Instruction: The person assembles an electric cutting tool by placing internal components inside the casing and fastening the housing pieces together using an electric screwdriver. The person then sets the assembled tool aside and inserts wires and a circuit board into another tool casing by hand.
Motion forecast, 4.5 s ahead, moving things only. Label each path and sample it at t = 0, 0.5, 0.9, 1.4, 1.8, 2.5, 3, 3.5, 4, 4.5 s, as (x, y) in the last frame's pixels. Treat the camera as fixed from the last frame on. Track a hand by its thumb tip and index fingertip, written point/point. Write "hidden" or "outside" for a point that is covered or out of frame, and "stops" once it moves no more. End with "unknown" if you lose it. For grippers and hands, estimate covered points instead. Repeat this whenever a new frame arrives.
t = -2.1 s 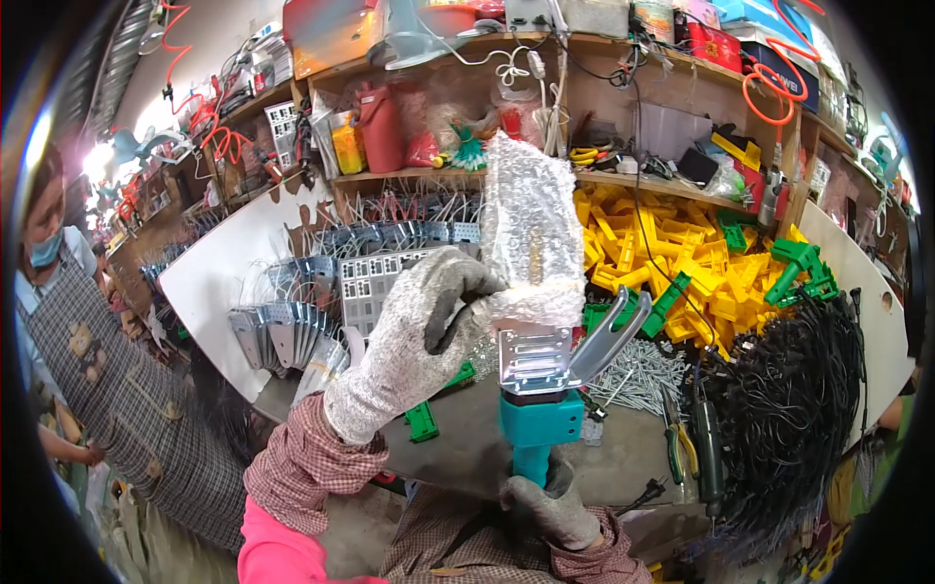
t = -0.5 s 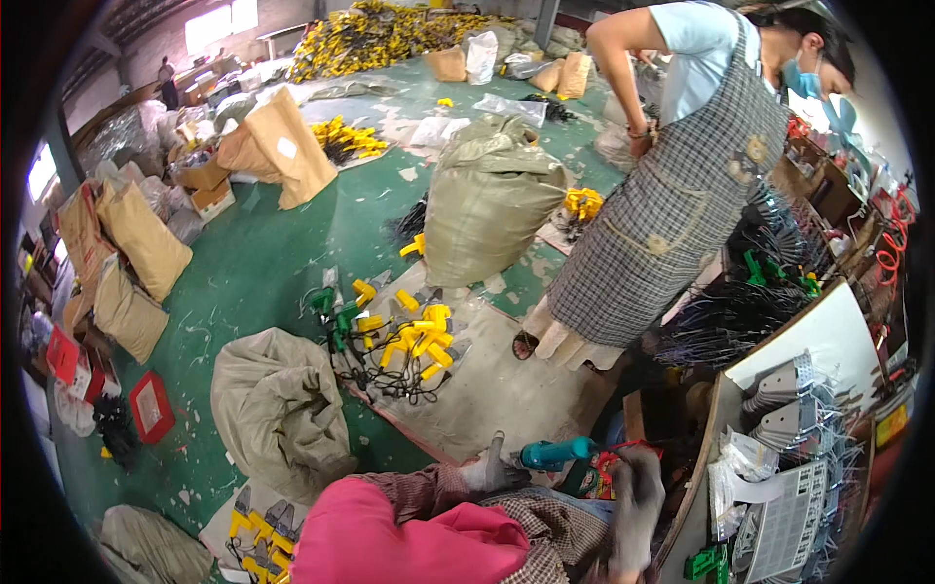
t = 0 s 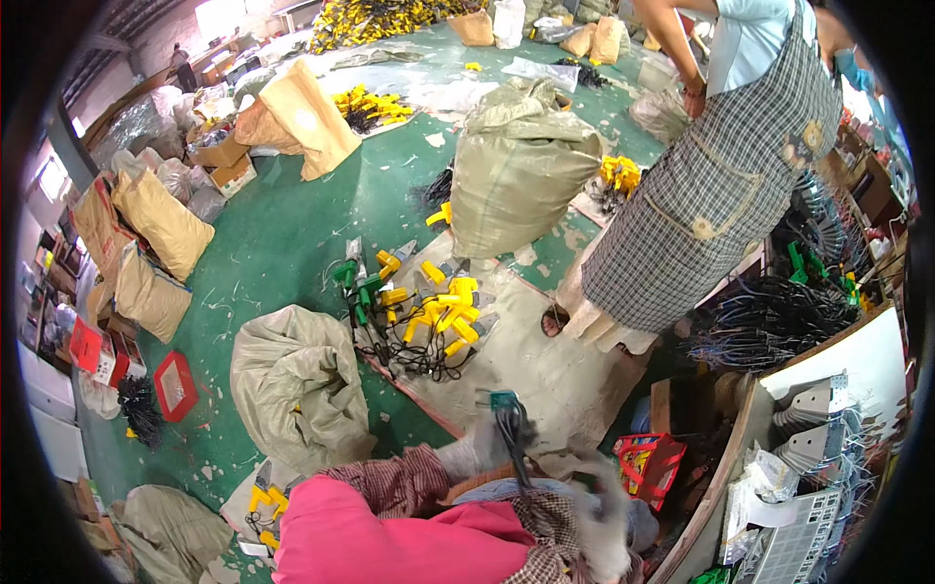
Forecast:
teal electric cutting tool with cord: (504, 406) (343, 311) (326, 277) (298, 267) hidden hidden hidden hidden hidden hidden
green tool casing with bubble-wrapped blade: (711, 575) (711, 575) (711, 575) (711, 575) (711, 575) (717, 569) outside outside stops
left hand: (506, 405)/(519, 413) (306, 229)/(332, 246) (271, 211)/(285, 216) (257, 247)/(264, 251) (298, 328)/(299, 331) (698, 525)/(733, 512) (629, 577)/outside unknown
right hand: (581, 487)/(580, 478) (680, 580)/(690, 565) (674, 583)/(677, 573) (660, 562)/(654, 562) outside outside outside unknown

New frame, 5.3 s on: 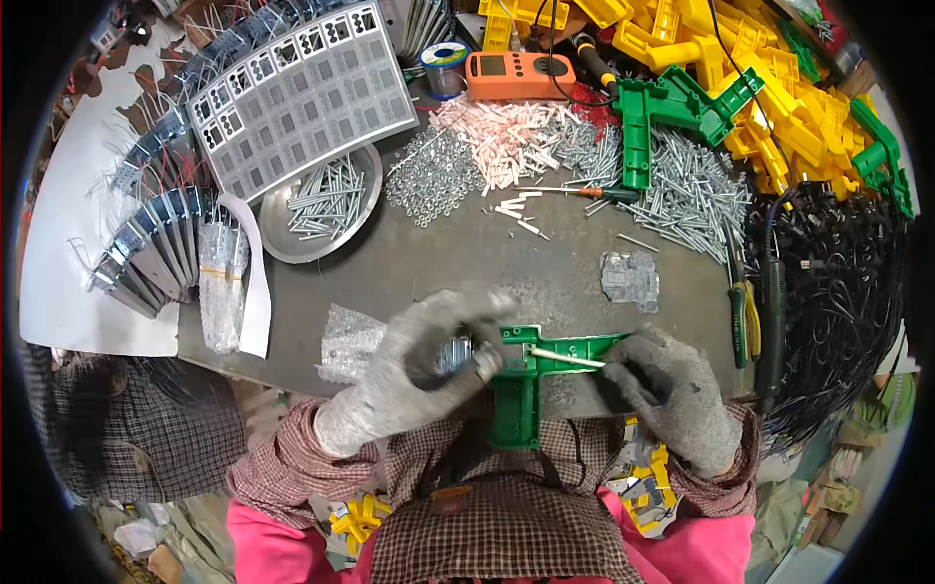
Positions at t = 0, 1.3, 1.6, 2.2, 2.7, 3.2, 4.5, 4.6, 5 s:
green tool casing with bubble-wrapped blade: (511, 362) (501, 368) (503, 368) (502, 369) (494, 413) hidden (506, 368) (504, 367) (509, 355)
green circuit board with heat sink: hidden hidden hidden hidden hidden hidden (554, 361) (549, 361) (527, 360)
left hand: (497, 377)/(519, 325) (438, 419)/(431, 353) (438, 421)/(429, 354) (435, 421)/(431, 352) (462, 408)/(457, 354) (500, 380)/(488, 297) (507, 359)/(520, 281) stops
right hand: (614, 371)/(614, 356) (529, 372)/(516, 352) (529, 371)/(515, 348) (531, 378)/(515, 347) (530, 346)/(517, 322) (535, 327)/(527, 303) (569, 354)/(556, 316) (563, 352)/(554, 312) (548, 350)/(540, 305)

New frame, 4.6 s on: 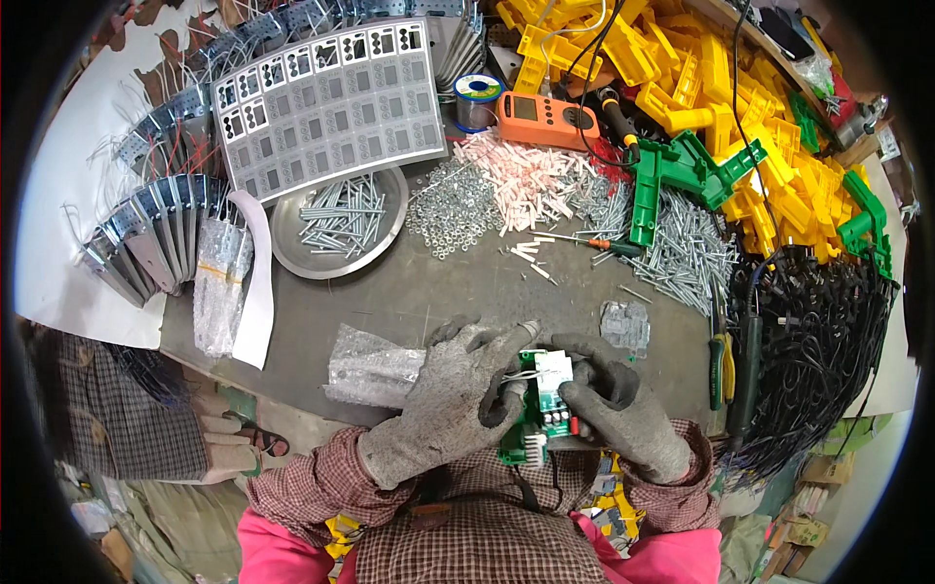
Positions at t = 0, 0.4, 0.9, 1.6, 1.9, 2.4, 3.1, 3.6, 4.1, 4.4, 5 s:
green tool casing with bubble-wrapped blade: (517, 401) (522, 393) (527, 392) (524, 394) (524, 393) (524, 388) (511, 382) stops
green circuit board with heat sink: (554, 397) (534, 396) (541, 395) (538, 397) (539, 395) (537, 391) (527, 409) (519, 417) stops
black power cord: hidden hidden hidden hidden hidden hidden hidden hidden hidden (867, 352) (900, 358)
left hand: (510, 392)/(533, 321) (506, 391)/(532, 322) (516, 394)/(523, 359) (511, 403)/(519, 369) (515, 395)/(520, 365) (513, 397)/(517, 344) (482, 488)/(501, 452) (530, 476)/(561, 423) (458, 412)/(482, 338) (455, 412)/(478, 342) (467, 423)/(478, 343)
right hand: (564, 389)/(556, 352) (551, 387)/(546, 345) (555, 389)/(549, 349) (554, 390)/(548, 350) (555, 392)/(547, 352) (554, 390)/(545, 351) (542, 403)/(538, 360) (559, 427)/(536, 388) (876, 330)/(878, 332) (863, 351)/(865, 357) (904, 321)/(904, 313)

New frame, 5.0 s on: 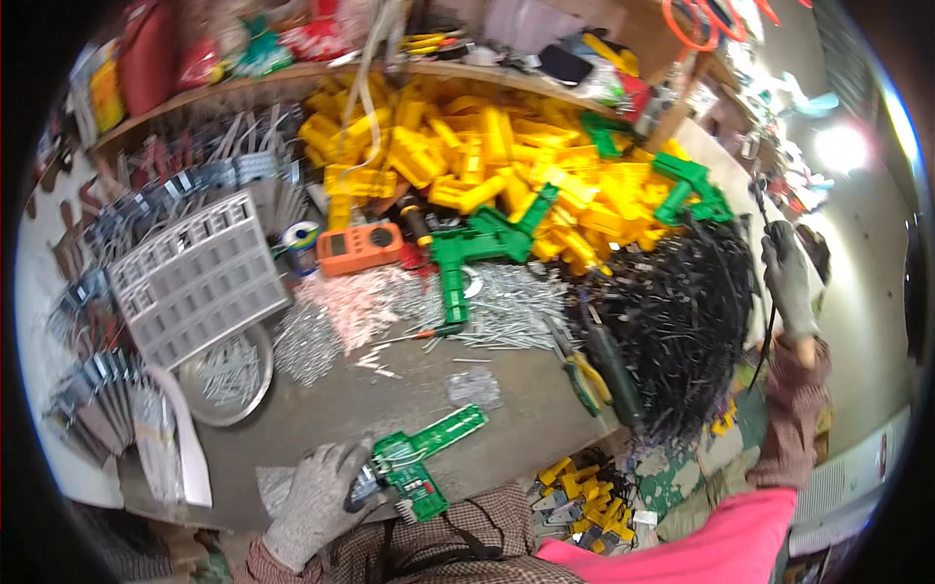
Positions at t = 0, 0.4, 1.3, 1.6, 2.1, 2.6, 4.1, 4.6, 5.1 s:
black power cord: (773, 270) (539, 326) (498, 326) (458, 346) (454, 344) (472, 336) stops
left hand: (381, 504)/(360, 441) (383, 506)/(366, 440) (385, 462)/(381, 418) (368, 437)/(339, 393) (358, 440)/(322, 391) (348, 446)/(349, 405) (365, 449)/(361, 451) (364, 447)/(360, 453) (377, 441)/(363, 462)
right hand: (760, 240)/(757, 234) (542, 283)/(551, 260) (465, 404)/(444, 382) (393, 421)/(383, 413) (382, 441)/(370, 429) (385, 453)/(375, 438) stops

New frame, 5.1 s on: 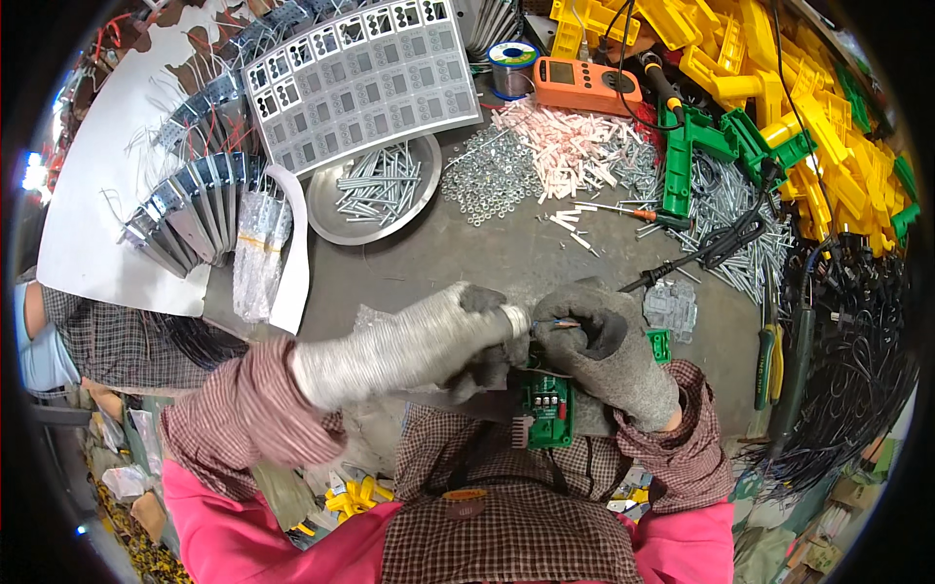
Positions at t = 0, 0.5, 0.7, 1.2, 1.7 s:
black power cord: (716, 245) (714, 246) (714, 247) (703, 247) (697, 252)
left hand: (543, 328)/(507, 346) (516, 352)/(502, 330) (518, 342)/(509, 318) (524, 355)/(523, 328) (524, 419)/(558, 388)
right hand: (544, 344)/(542, 325) (545, 338)/(540, 326) (538, 336)/(538, 326) (552, 346)/(542, 322) (571, 399)/(570, 372)

